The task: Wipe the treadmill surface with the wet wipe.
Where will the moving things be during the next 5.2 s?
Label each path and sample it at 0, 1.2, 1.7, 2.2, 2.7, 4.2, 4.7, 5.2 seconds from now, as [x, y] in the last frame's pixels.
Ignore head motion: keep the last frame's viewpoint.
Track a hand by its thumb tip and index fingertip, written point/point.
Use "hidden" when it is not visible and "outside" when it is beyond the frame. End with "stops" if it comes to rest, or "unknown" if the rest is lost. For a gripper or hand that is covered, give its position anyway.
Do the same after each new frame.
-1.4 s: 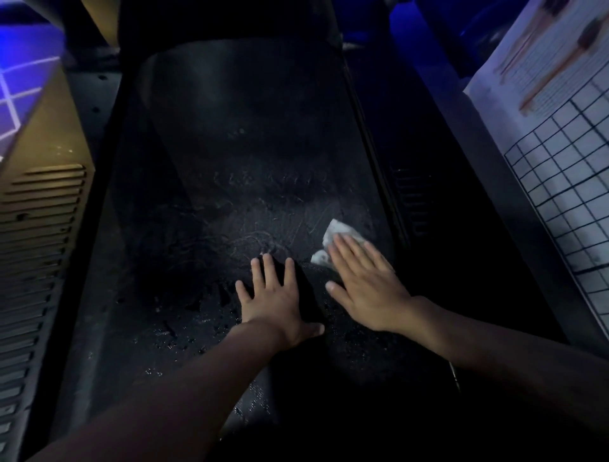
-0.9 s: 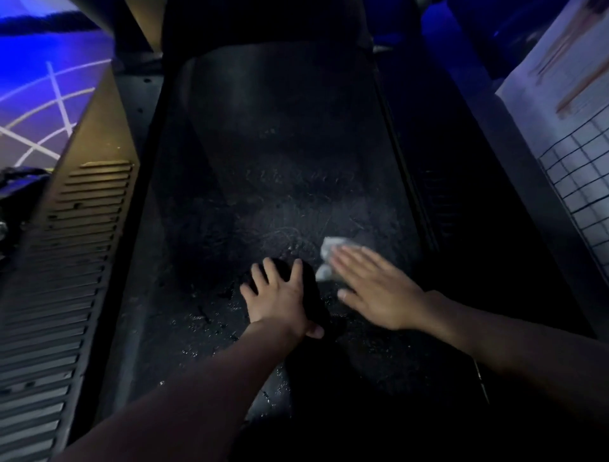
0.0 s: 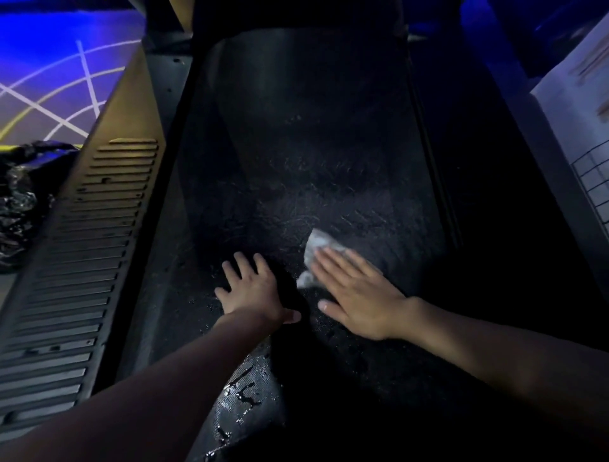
white wet wipe: [321, 257] [274, 229] [234, 265] [226, 237] [192, 254] [148, 232] [192, 267] [232, 274]
left hand: [298, 317]/[254, 251] [243, 312]/[197, 277] [233, 317]/[193, 276] [233, 312]/[178, 266] [208, 342]/[176, 275] [205, 340]/[164, 301] stops
right hand: [320, 299]/[315, 256] [272, 260]/[271, 225] [240, 305]/[227, 267] [215, 273]/[217, 236] [195, 281]/[185, 248] [173, 238]/[176, 235] [213, 254]/[192, 261] [224, 271]/[206, 250]

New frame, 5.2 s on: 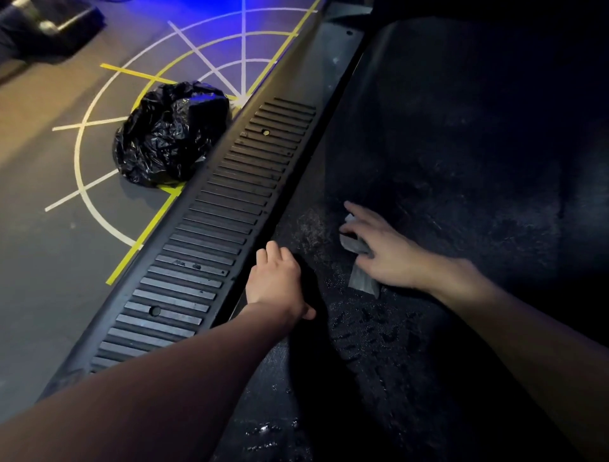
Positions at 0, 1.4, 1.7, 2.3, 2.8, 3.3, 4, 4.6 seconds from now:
white wet wipe: [360, 258] [296, 229] [287, 244] [322, 243] [325, 216] [309, 258] [335, 267] [373, 255]
left hand: [316, 312]/[288, 259] [316, 309]/[287, 257] [315, 310]/[287, 253] [316, 312]/[286, 257] [316, 312]/[286, 258] [315, 312]/[288, 258] [332, 314]/[303, 246] [352, 323]/[330, 253]
right hand: [355, 254]/[340, 226] [306, 259]/[293, 230] [311, 271]/[292, 241] [331, 250]/[322, 237] [344, 244]/[334, 231] [317, 266]/[306, 262] [352, 284]/[335, 276] [386, 268]/[379, 266]

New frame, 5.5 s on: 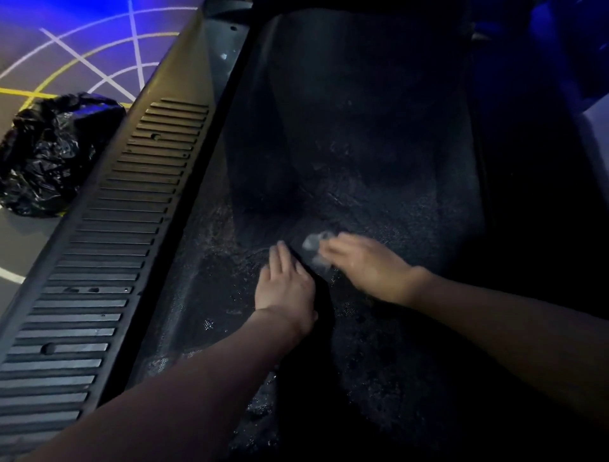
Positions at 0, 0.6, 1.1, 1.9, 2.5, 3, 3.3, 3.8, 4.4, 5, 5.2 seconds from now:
white wet wipe: [320, 248] [345, 267] [390, 232] [421, 237] [459, 238] [460, 281] [458, 290] [465, 294] [441, 277] [394, 313] [392, 294]
left hand: [312, 310]/[284, 249] [362, 332]/[308, 259] [359, 327]/[343, 263] [385, 338]/[379, 266] [407, 366]/[389, 273] [404, 366]/[392, 272] [403, 367]/[407, 283] [405, 389]/[407, 289] [394, 380]/[383, 284] [366, 373]/[328, 277] [339, 363]/[330, 276]
right hand: [339, 258]/[323, 252] [366, 290]/[342, 285] [399, 245]/[388, 244] [438, 249]/[415, 239] [460, 253]/[450, 244] [476, 303]/[460, 298] [476, 328]/[466, 318] [485, 322]/[461, 310] [472, 306]/[430, 267] [409, 322]/[394, 317] [415, 309]/[386, 290]

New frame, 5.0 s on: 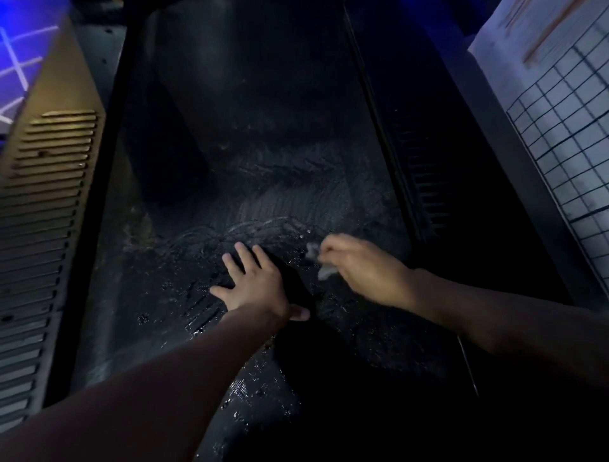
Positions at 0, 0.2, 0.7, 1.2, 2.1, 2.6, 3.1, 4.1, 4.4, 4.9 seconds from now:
white wet wipe: [321, 259] [315, 243] [295, 237] [265, 265] [237, 229] [197, 272] [180, 258] [111, 282] [98, 279] [95, 266]
left hand: [305, 317]/[252, 243] [280, 317]/[254, 243] [276, 313]/[214, 250] [267, 312]/[214, 248] [206, 324]/[178, 260] [206, 326]/[133, 282] [176, 357]/[134, 283] [170, 351]/[109, 301] [170, 353]/[105, 306] [159, 347]/[100, 309]
right hand: [336, 262]/[321, 262] [338, 250]/[309, 240] [307, 247]/[303, 250] [288, 266]/[271, 262] [256, 240]/[239, 233] [209, 277]/[197, 279] [204, 263]/[196, 263] [121, 279]/[122, 281] [108, 279]/[109, 281] [102, 273]/[109, 277]

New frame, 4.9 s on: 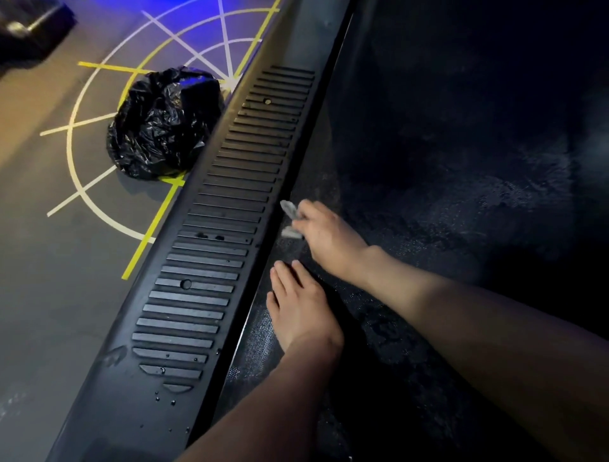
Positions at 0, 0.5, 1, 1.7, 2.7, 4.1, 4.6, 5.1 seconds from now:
white wet wipe: [292, 218] [314, 243] [328, 269] [354, 262] [420, 248] [492, 306] [573, 295] outside
left hand: [319, 312]/[284, 258] [321, 312]/[284, 268] [325, 316]/[289, 271] [370, 326]/[315, 265] [385, 335]/[343, 263] [463, 358]/[446, 287] [512, 374]/[472, 295] [563, 424]/[511, 321]
right hand: [297, 227]/[297, 231] [338, 246]/[323, 245] [347, 281]/[334, 279] [383, 273]/[361, 258] [426, 255]/[411, 257] [518, 323]/[505, 322] [602, 321]/[579, 310] outside

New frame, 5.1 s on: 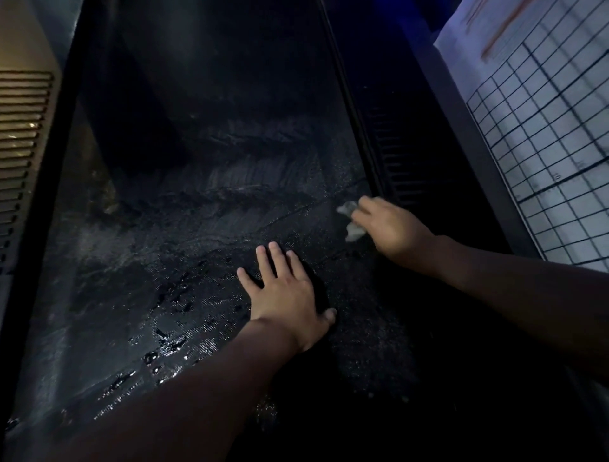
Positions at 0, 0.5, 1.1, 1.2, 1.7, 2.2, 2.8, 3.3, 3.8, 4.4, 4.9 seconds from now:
white wet wipe: [352, 219] [347, 241] [329, 239] [321, 256] [296, 240] [260, 259] [226, 268] [212, 249] [174, 271] [131, 279] [113, 251]
left hand: [333, 306]/[287, 246] [334, 309]/[295, 248] [298, 329]/[284, 249] [298, 328]/[284, 249] [262, 314]/[243, 252] [224, 316]/[181, 267] [192, 321]/[142, 286] [175, 332]/[134, 282] [152, 330]/[114, 287] [160, 337]/[96, 299] [138, 355]/[67, 321]
right hand: [362, 227]/[363, 228] [355, 251]/[351, 248] [349, 256]/[326, 239] [351, 269]/[321, 259] [314, 253]/[297, 240] [288, 261]/[267, 256] [238, 271]/[228, 273] [229, 259]/[215, 247] [201, 273]/[177, 267] [143, 285]/[147, 282] [137, 260]/[129, 264]

